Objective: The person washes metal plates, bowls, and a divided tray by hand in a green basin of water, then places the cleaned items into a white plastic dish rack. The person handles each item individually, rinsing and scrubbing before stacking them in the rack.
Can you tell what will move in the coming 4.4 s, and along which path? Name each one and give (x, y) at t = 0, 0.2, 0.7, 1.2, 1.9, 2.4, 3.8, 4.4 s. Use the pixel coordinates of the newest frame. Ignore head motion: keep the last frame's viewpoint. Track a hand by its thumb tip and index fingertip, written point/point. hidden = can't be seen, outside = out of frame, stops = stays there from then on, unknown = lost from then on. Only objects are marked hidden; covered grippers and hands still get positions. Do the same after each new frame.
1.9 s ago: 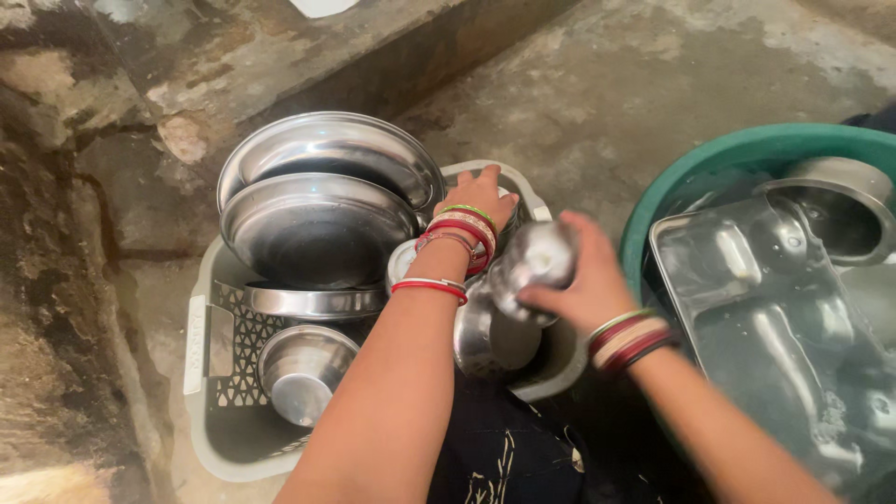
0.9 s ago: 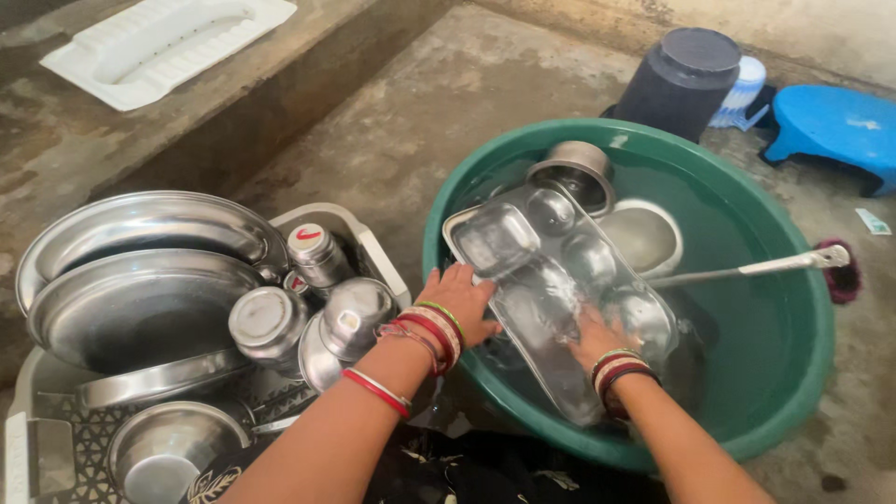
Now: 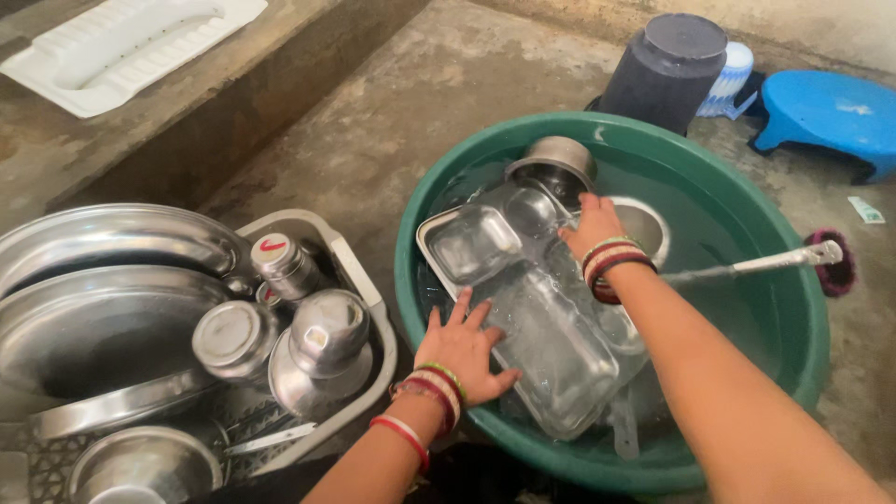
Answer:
straight-sided steel pot with rim: (553, 171) (553, 171) (571, 147) (640, 131) (629, 206) (607, 249) (549, 298) (555, 313)
divided steel tray: (532, 301) (533, 289) (546, 275) (574, 259) (560, 282) (542, 283) (565, 264) (565, 264)
left hand: (516, 377)/(498, 335) (513, 376)/(495, 337) (513, 369)/(492, 335) (514, 366)/(491, 338) (515, 370)/(495, 337) (513, 366)/(503, 310) (513, 317)/(488, 284) (524, 313)/(504, 281)
right hand: (562, 230)/(584, 194) (564, 203)/(592, 166) (586, 165)/(582, 162) (672, 129)/(681, 124) (686, 174)/(702, 160) (629, 286)/(664, 271) (545, 359)/(530, 335) (547, 369)/(537, 344)

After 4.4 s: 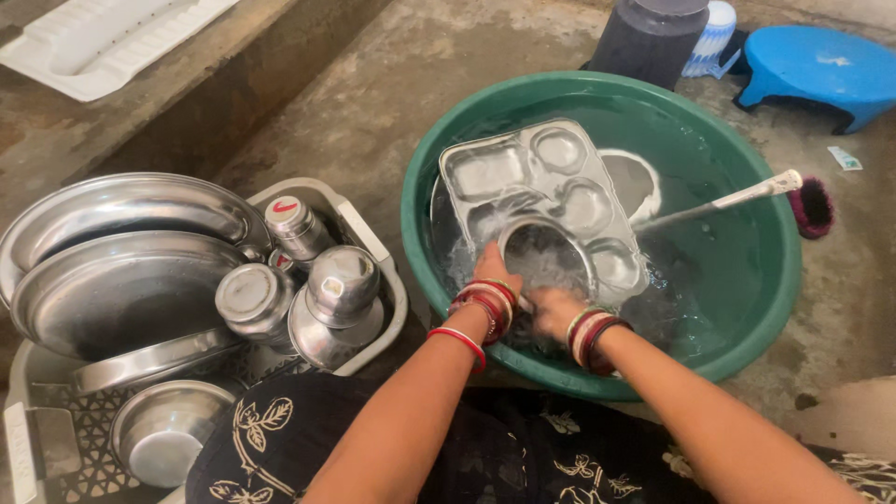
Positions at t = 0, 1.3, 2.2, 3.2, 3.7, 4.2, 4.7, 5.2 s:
straight-sided steel pot with rim: (543, 269) (558, 266) (568, 266) (594, 248) (587, 244) (583, 242) (596, 245) (555, 275)
left hand: (515, 274)/(495, 247) (520, 226)/(527, 242) (508, 200)/(518, 219) (565, 256)/(525, 204) (569, 253)/(505, 203) (542, 239)/(510, 203) (537, 244)/(548, 212) (540, 241)/(522, 236)
right hand: (539, 324)/(528, 303) (616, 223)/(599, 219) (627, 226)/(569, 245) (666, 210)/(628, 212) (652, 205)/(621, 208) (646, 197)/(615, 212) (654, 203)/(625, 213) (555, 242)/(559, 243)

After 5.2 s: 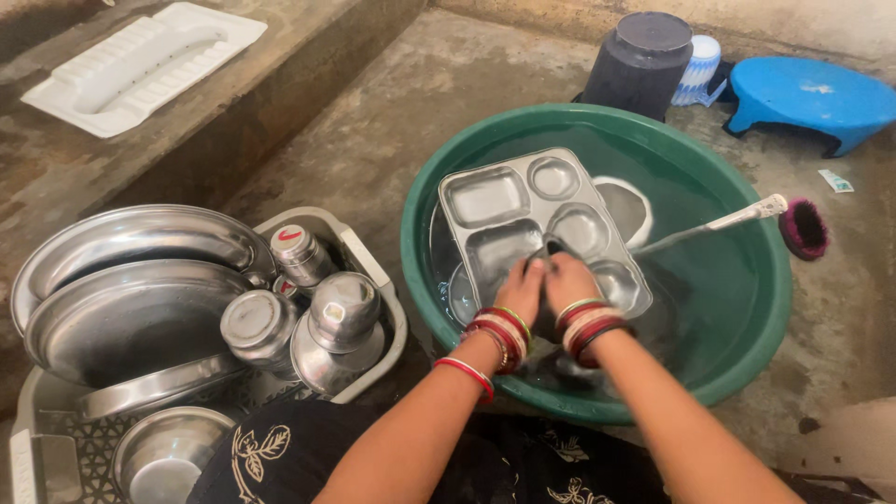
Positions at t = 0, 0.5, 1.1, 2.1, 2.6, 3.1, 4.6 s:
straight-sided steel pot with rim: (546, 297) (553, 298) (544, 280) (546, 292) (559, 257) (545, 250) (547, 307)
left hand: (530, 264)/(514, 259) (505, 291)/(506, 264) (499, 291)/(485, 261) (513, 290)/(477, 268) (485, 240)/(522, 262) (478, 248)/(479, 259) (550, 292)/(520, 312)
right hand: (545, 265)/(549, 265) (570, 339)/(564, 315) (555, 326)/(556, 318) (546, 341)/(550, 329) (613, 217)/(590, 227) (592, 241)/(566, 250) (550, 320)/(548, 303)

